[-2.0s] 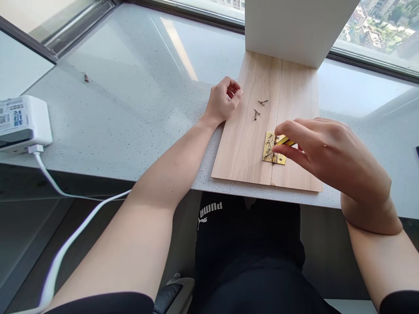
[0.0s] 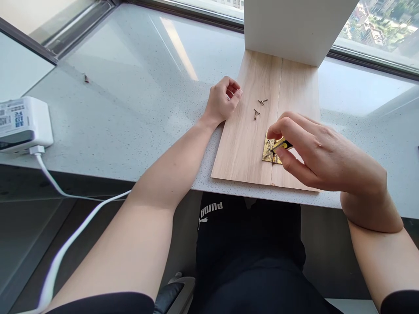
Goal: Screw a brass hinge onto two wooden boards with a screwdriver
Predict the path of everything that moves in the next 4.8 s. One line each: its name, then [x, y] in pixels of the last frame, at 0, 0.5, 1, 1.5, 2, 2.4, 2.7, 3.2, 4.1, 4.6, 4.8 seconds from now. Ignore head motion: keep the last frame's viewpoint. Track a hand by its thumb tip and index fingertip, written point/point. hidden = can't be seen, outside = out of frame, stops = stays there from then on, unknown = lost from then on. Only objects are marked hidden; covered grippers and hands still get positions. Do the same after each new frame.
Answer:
yellow and black screwdriver: [280, 144] [279, 139] [276, 141] [281, 138] [283, 148] [277, 141] [281, 137] stops
right hand: [280, 146]/[271, 149] [267, 150]/[276, 143] [273, 142]/[268, 141] [285, 136]/[256, 120] [268, 154]/[276, 159] [276, 144]/[278, 151] [269, 145]/[302, 150] [265, 137]/[307, 146] [278, 141]/[282, 139] [267, 136]/[266, 142] [266, 141]/[277, 149]

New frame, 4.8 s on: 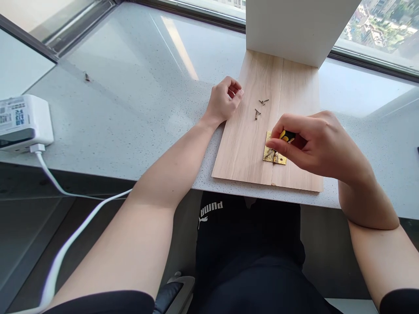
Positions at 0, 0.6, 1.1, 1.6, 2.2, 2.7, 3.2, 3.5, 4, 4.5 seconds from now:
yellow and black screwdriver: [283, 136] [279, 134] [285, 129] [281, 140] [283, 136] [290, 131] [281, 136] [287, 132] [280, 134] [284, 136]
right hand: [269, 141]/[280, 149] [271, 137]/[280, 142] [276, 125]/[286, 137] [284, 141]/[275, 142] [269, 142]/[294, 145] [278, 128]/[289, 133] [277, 141]/[289, 144] [268, 133]/[306, 142] [284, 138]/[270, 129] [277, 140]/[284, 140]

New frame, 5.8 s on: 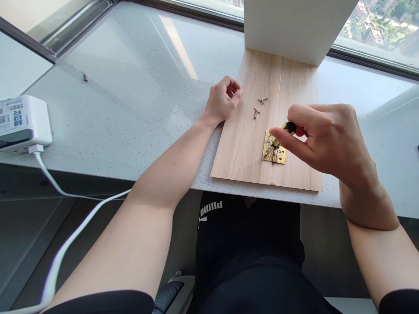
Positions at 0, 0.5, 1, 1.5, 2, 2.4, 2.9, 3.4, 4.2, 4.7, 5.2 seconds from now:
yellow and black screwdriver: [284, 132] [287, 144] [274, 136] [274, 138] [281, 141] [282, 139] [276, 136] [283, 133] [277, 138] stops
right hand: [271, 129]/[304, 140] [277, 144]/[277, 143] [284, 134]/[264, 132] [277, 138]/[272, 143] [280, 135]/[265, 133] [276, 142]/[282, 151] [275, 139]/[285, 141] [268, 132]/[297, 142] [264, 143]/[290, 145] [274, 140]/[270, 137] [265, 144]/[287, 143]

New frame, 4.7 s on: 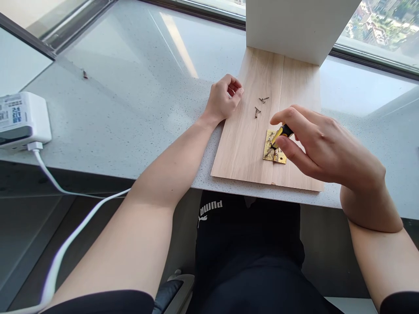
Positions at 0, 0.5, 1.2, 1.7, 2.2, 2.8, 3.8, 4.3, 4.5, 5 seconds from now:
right hand: [277, 139]/[273, 136] [268, 144]/[291, 143] [272, 139]/[275, 133] [275, 139]/[270, 136] [268, 131]/[280, 132] [277, 136]/[276, 139] [271, 139]/[281, 141] [277, 134]/[267, 134] [276, 132]/[270, 133] [273, 135]/[274, 139]

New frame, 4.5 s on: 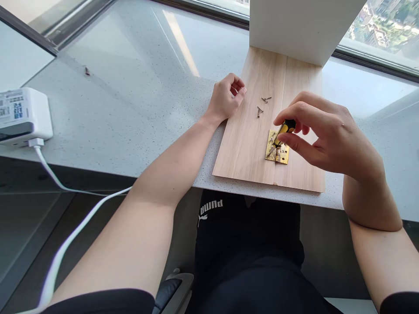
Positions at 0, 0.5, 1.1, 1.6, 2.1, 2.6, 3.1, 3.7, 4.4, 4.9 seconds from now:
yellow and black screwdriver: [282, 133] [282, 136] [283, 132] [282, 136] [283, 138] [291, 136] [280, 138] [287, 136] [282, 137] [289, 132]
right hand: [281, 132]/[275, 133] [279, 135]/[279, 139] [269, 135]/[282, 140] [292, 134]/[274, 128] [282, 137]/[282, 134] [284, 121]/[308, 139] [280, 143]/[279, 141] [278, 133]/[318, 140] [285, 135]/[281, 138] [267, 129]/[316, 135]

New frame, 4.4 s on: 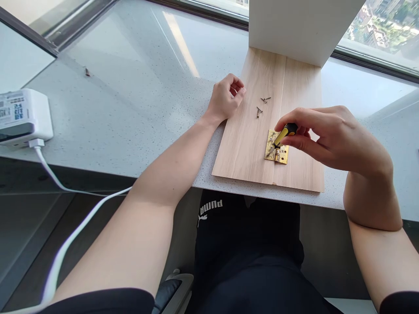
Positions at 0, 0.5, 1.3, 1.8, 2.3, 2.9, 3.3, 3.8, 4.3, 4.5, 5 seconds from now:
yellow and black screwdriver: [281, 137] [288, 132] [282, 136] [286, 136] [293, 128] [290, 130] [289, 133] [276, 134] [277, 132] [279, 137] [282, 134]
right hand: [283, 135]/[280, 138] [266, 129]/[314, 135] [280, 139]/[268, 132] [262, 143]/[290, 139] [279, 137]/[288, 130] [285, 133]/[283, 132] [293, 136]/[285, 136] [283, 137]/[256, 126] [274, 137]/[271, 130] [271, 142]/[281, 142] [264, 142]/[286, 140]

